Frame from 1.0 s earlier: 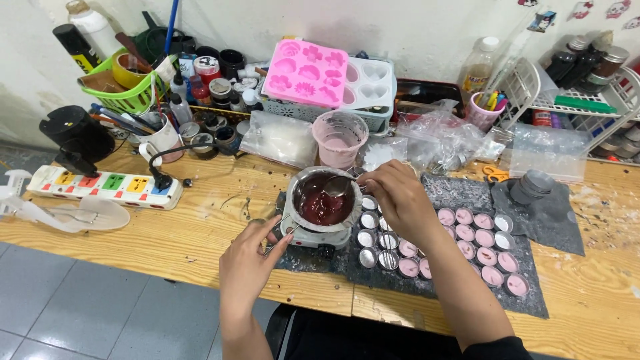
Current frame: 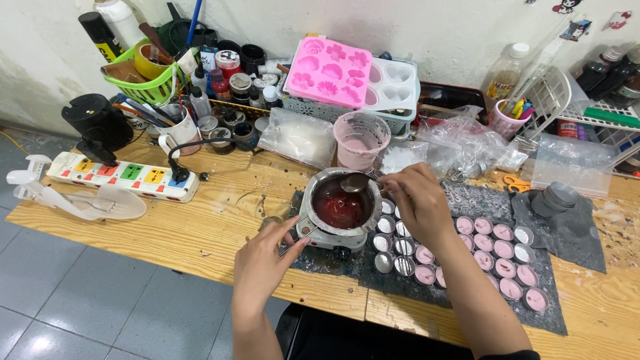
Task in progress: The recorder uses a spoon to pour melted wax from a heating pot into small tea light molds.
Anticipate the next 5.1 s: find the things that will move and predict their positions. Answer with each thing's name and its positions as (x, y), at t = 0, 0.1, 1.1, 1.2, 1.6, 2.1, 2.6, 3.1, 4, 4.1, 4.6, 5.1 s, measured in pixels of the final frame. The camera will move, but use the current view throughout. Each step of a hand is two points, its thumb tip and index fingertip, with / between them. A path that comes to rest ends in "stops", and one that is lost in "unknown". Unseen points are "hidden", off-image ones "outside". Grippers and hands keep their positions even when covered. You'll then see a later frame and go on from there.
metal spoon: (361, 182) (361, 182) (356, 200) (356, 202) (354, 205) (342, 201) (336, 194) (358, 186) (348, 193) (349, 193) (356, 185) (358, 195)
right hand: (391, 180)/(386, 178) (383, 186)/(380, 182) (368, 206)/(369, 202) (368, 206)/(367, 202) (363, 214)/(363, 208) (348, 200)/(345, 196) (336, 194)/(334, 193) (376, 178)/(376, 179) (356, 200)/(356, 196) (356, 201)/(356, 197) (382, 189)/(378, 188) (372, 208)/(371, 202)

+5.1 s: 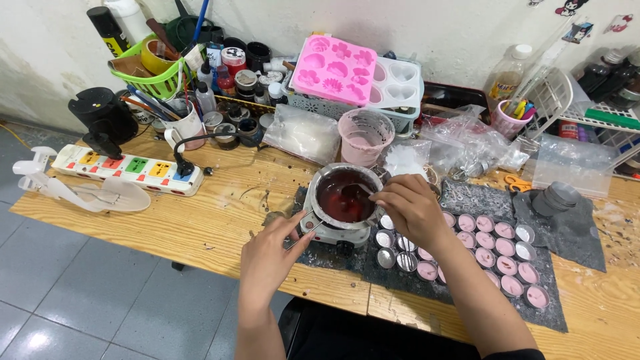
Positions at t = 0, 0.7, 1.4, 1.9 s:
right hand: (376, 203)/(375, 197) (376, 197)/(372, 193) (389, 186)/(384, 185) (378, 192)/(377, 189)

